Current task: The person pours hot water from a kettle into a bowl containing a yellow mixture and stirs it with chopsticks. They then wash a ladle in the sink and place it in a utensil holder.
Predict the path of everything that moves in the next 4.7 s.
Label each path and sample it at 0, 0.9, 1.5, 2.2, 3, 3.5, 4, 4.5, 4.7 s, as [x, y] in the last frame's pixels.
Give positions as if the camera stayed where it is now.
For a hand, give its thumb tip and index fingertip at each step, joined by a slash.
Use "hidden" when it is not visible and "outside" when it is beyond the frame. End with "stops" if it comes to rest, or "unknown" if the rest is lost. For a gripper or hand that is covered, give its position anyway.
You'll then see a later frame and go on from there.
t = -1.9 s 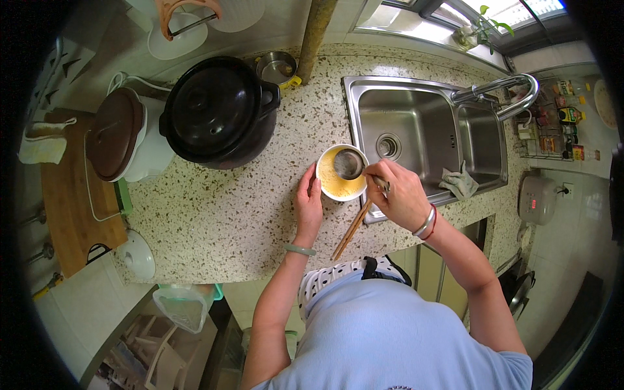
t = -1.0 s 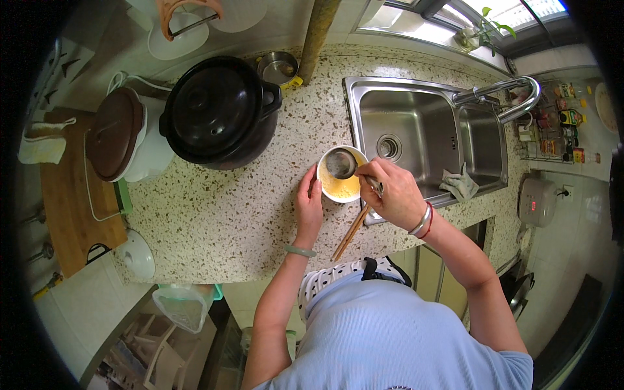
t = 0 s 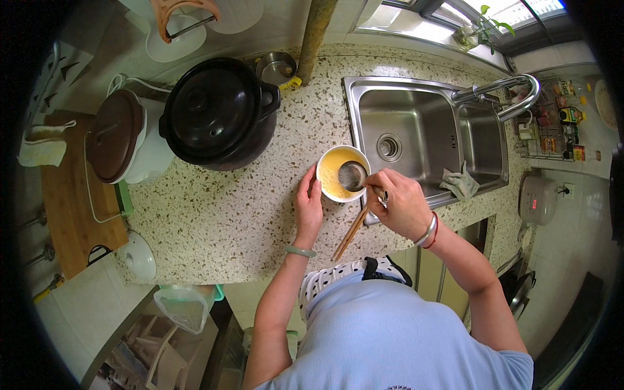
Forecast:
small steel ladle: [352, 175] [339, 168] [335, 170] [334, 175] [416, 161] [415, 166] [409, 152] [399, 163] [395, 180]
right hand: [372, 192]/[371, 184] [361, 185]/[363, 176] [358, 188]/[359, 178] [378, 187]/[377, 180] [420, 153]/[422, 151] [421, 158]/[422, 158] [427, 165]/[427, 163] [400, 213]/[401, 208] [392, 229]/[394, 224]

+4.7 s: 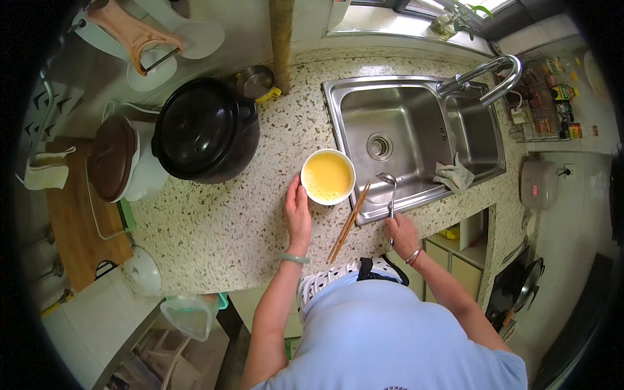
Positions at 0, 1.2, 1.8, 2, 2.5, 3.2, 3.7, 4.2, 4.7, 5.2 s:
small steel ladle: [386, 178] [327, 168] [322, 168] [321, 169] [319, 173] [319, 179] [342, 175] [337, 182] [332, 186] [326, 186]
right hand: [387, 228]/[388, 223] [350, 204]/[351, 199] [345, 204]/[346, 199] [344, 206]/[345, 200] [343, 211]/[344, 205] [357, 206]/[352, 203] [378, 208]/[376, 204] [369, 219]/[369, 214] [365, 221]/[366, 215] [354, 215]/[355, 210]

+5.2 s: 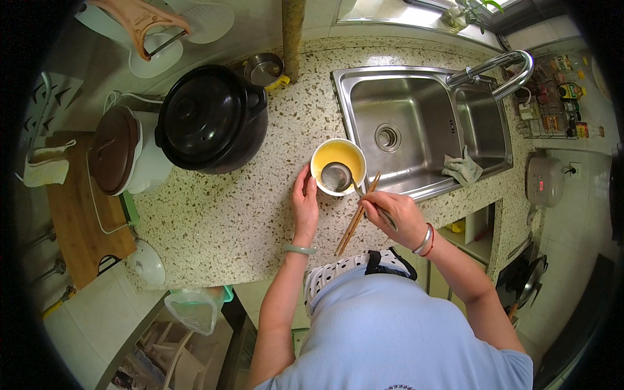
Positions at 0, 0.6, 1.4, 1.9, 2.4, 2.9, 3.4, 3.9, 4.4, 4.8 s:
small steel ladle: [336, 177] [339, 157] [332, 159] [329, 165] [329, 170] [344, 160] [331, 163] [329, 167] [331, 173] [369, 146]
right hand: [365, 207]/[366, 202] [374, 184]/[372, 179] [358, 190]/[360, 185] [356, 197]/[358, 193] [372, 190]/[367, 190] [389, 183]/[382, 184] [360, 196]/[361, 191] [358, 202]/[360, 196] [370, 200]/[366, 197] [428, 172]/[415, 173]

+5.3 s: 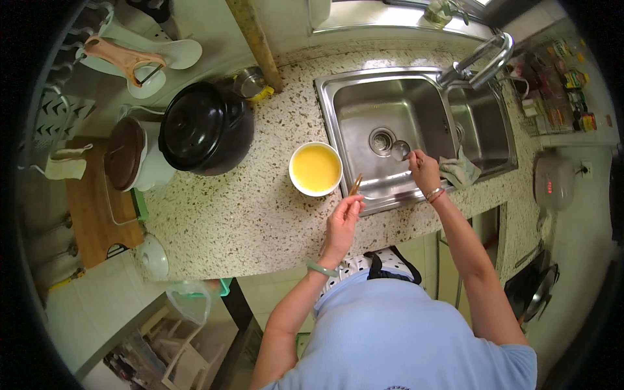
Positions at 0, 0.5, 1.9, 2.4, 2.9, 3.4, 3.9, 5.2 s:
small steel ladle: [401, 150] [403, 137] [395, 136] [394, 140] [389, 141] [388, 147] [394, 144] [393, 136]
left hand: [356, 203]/[362, 198] [410, 167]/[418, 171] [398, 151]/[400, 153] [395, 168]/[389, 157] [391, 162]/[390, 161] [390, 163]/[391, 164] [386, 171]/[383, 159] [394, 160]/[392, 154]
right hand: [413, 154]/[411, 156] [429, 154]/[424, 154] [432, 124]/[427, 126] [404, 148]/[398, 152] [407, 148]/[401, 152] [415, 143]/[409, 147] [424, 140]/[418, 142] [394, 144]/[384, 147]

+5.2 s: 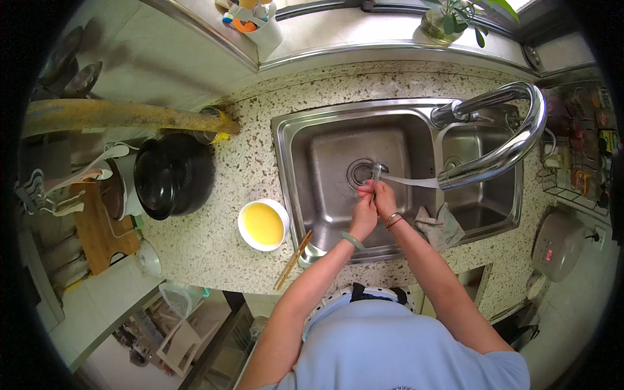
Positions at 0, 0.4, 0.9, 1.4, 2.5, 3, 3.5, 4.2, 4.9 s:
small steel ladle: [378, 171] [375, 175] [373, 174] [374, 167] [385, 149] [394, 151] [386, 151] [379, 159] [374, 164]
grey dishcloth: [440, 227] [440, 227] [440, 227] [440, 227] [440, 227] [440, 227] [432, 216] [398, 204] [387, 185]
left hand: [373, 199]/[374, 190] [369, 205]/[368, 197] [367, 207]/[370, 208] [369, 189]/[377, 190] [389, 161]/[398, 160] [391, 159]/[397, 169] [391, 170]/[398, 169] [382, 181]/[388, 169] [380, 192]/[374, 174]
right hand: [377, 180]/[366, 182] [378, 168]/[370, 177] [443, 147]/[439, 140] [486, 115]/[479, 109] [477, 118]/[477, 117] [442, 213]/[446, 205] [432, 198]/[431, 196] [404, 172]/[392, 176] [385, 170]/[384, 174]

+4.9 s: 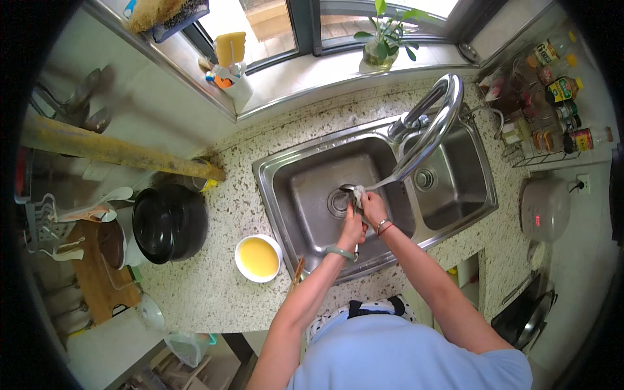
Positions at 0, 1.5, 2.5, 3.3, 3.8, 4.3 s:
small steel ladle: [348, 189] [359, 200] stops
grey dishcloth: [360, 198] [360, 192] [365, 184] [364, 191] [366, 183] [366, 185]
left hand: [358, 212]/[351, 198] [359, 217]/[360, 217] [357, 205]/[359, 209] [352, 208]/[357, 212] stops

